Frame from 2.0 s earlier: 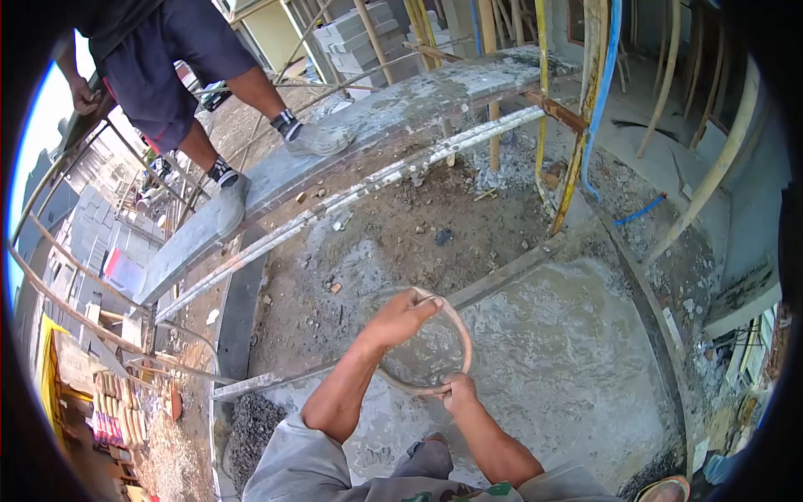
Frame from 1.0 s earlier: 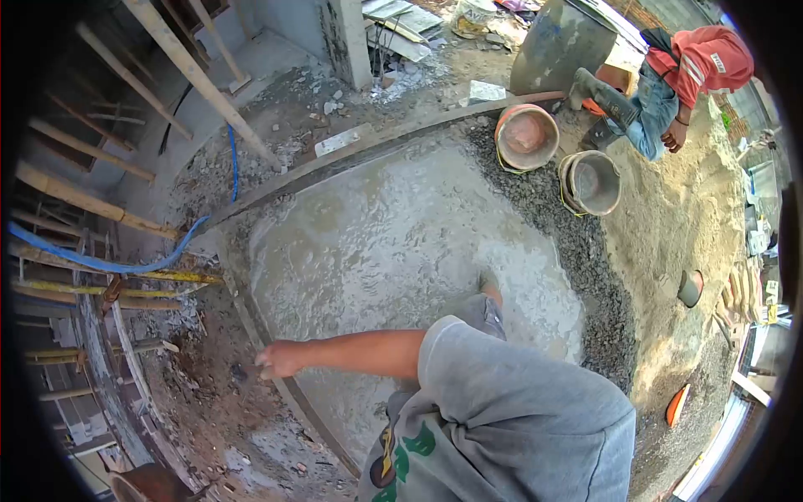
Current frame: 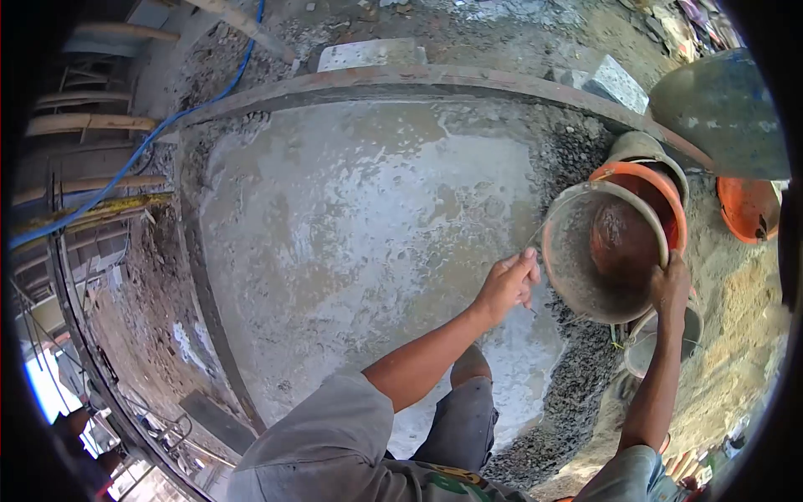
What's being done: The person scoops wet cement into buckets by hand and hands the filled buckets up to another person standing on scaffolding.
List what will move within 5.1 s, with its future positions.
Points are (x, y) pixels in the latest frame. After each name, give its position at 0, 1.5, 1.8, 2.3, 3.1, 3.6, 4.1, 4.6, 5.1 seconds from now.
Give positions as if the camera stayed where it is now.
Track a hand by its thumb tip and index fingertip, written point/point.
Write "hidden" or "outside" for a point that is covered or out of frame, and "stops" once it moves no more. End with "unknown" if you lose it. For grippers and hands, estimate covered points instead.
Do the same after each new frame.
gray bucket with reddish bottom: (605, 252) (139, 442) hidden (101, 472) hidden hidden hidden hidden hidden
orange bucket with yellow handle: (645, 211) (645, 211) (645, 211) (645, 211) (644, 212) (628, 241) (300, 187) (245, 220) (281, 307)
left hand: (524, 246)/(530, 274) (163, 404)/(174, 401) (103, 478)/(110, 479) unknown
right hand: (657, 265)/(663, 258) (245, 380)/(247, 379) (151, 447)/(153, 442) (98, 468)/(98, 461) (661, 269)/(678, 256) (678, 235)/(680, 223) (295, 203)/(283, 177) (245, 249)/(222, 240) (278, 318)/(268, 297)

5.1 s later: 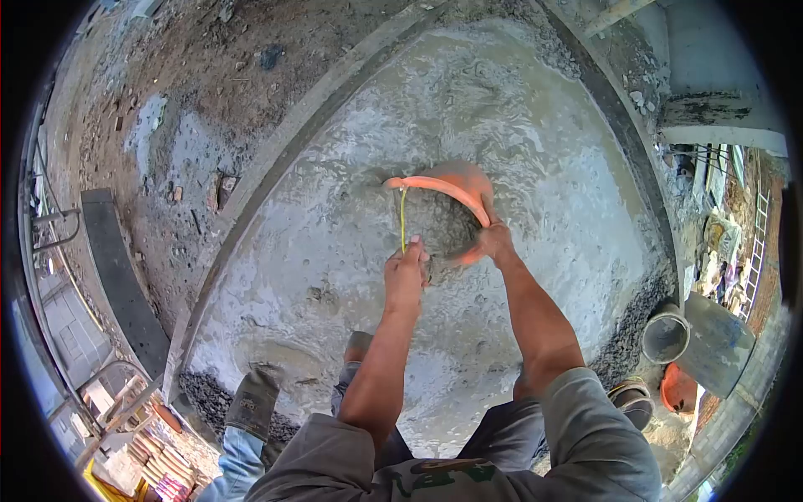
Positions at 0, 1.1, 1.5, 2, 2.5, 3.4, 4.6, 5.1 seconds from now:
orange bucket with yellow handle: (442, 213) hidden hidden (329, 250) outside hidden hidden hidden
gray bucket with wire handle: (631, 407) (631, 407) (631, 407) (631, 407) (631, 407) (631, 407) (602, 411) (622, 418)

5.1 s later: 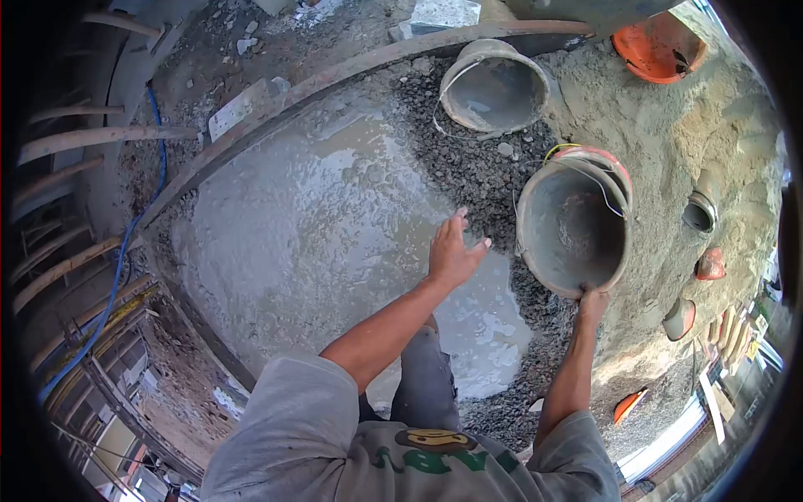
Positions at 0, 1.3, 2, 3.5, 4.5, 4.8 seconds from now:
gray bucket with wire handle: (573, 228) (309, 254) (299, 360) (276, 400) outside outside
left hand: (488, 245)/(469, 211) (317, 331)/(326, 341) (286, 395)/(295, 398) (313, 443)/(319, 437) (267, 454)/(269, 448) (258, 452)/(260, 448)
right hand: (584, 283)/(584, 282) (315, 296)/(293, 278) (316, 348)/(314, 332) (260, 394)/(270, 390) outside (191, 490)/(184, 479)

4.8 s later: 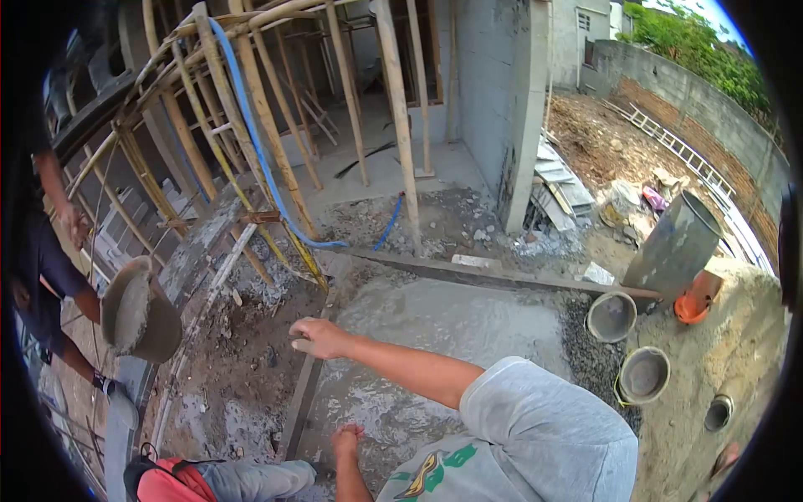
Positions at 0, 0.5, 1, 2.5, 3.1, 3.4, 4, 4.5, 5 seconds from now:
gray bucket with wire handle: (644, 374) (644, 374) (642, 374) (392, 371) (395, 434) (393, 423) (364, 415) (209, 367) (178, 295)
left hand: (353, 425)/(356, 425) (489, 376)/(485, 380) (553, 371)/(549, 375) (399, 411)/(409, 420) (395, 432)/(403, 438) (401, 406)/(400, 412) (394, 455)/(396, 451) (361, 448)/(364, 441) (382, 422)/(385, 421)
right hand: (307, 346)/(307, 336) (621, 397)/(625, 399) (660, 379)/(670, 380) (411, 373)/(400, 357) (413, 423)/(417, 411) (419, 429)/(420, 431) (340, 391)/(349, 393) (139, 286)/(149, 292) (348, 347)/(345, 332)

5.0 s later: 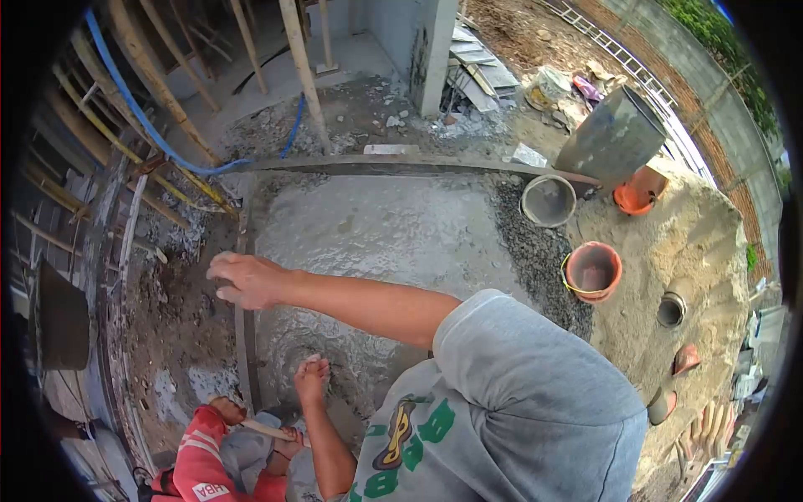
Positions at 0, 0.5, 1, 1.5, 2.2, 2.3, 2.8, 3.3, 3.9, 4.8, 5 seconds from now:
orange bucket with yellow handle: (592, 271) (592, 271) (587, 275) (550, 252) (338, 235) (334, 246) (351, 316) (342, 325) (222, 330) hidden hidden
left hand: (316, 359)/(320, 356) (453, 258)/(449, 265) (504, 260)/(501, 265) (509, 239)/(506, 246) (335, 275)/(345, 278) (337, 286)/(346, 291) (337, 329)/(345, 334) (324, 353)/(325, 350) (359, 414)/(362, 406) (329, 364)/(332, 368) (381, 306)/(379, 312)
right hand: (241, 296)/(234, 277) (580, 289)/(586, 293) (612, 263)/(618, 260) (581, 224)/(585, 221) (354, 243)/(340, 227) (349, 254)/(334, 238) (362, 304)/(357, 290) (333, 331)/(348, 334) (132, 318)/(149, 317) (394, 281)/(398, 275) (545, 270)/(549, 276)

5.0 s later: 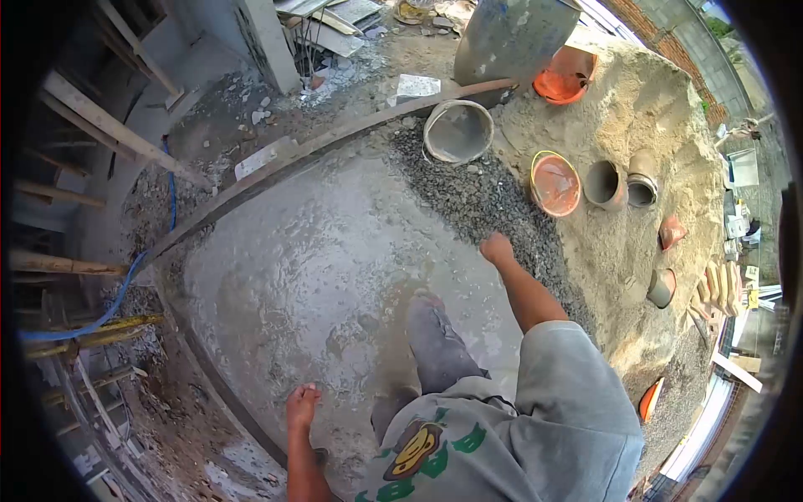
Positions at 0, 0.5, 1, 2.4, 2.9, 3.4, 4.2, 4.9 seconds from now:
gray bucket with white wire handle: (458, 132) (457, 130) (445, 129) (229, 305) (274, 362) (314, 401) (287, 460) outside
left hand: (312, 385)/(315, 387) (422, 157)/(412, 156) (422, 132)/(427, 140) (251, 365)/(255, 354) (300, 399)/(308, 398) (284, 410)/(301, 404) outside outside
right hand: (480, 242)/(488, 244) (483, 126)/(494, 115) (471, 143)/(485, 131) (244, 323)/(224, 329) (279, 351)/(260, 356) (317, 382)/(314, 373) (257, 480)/(261, 481) unknown

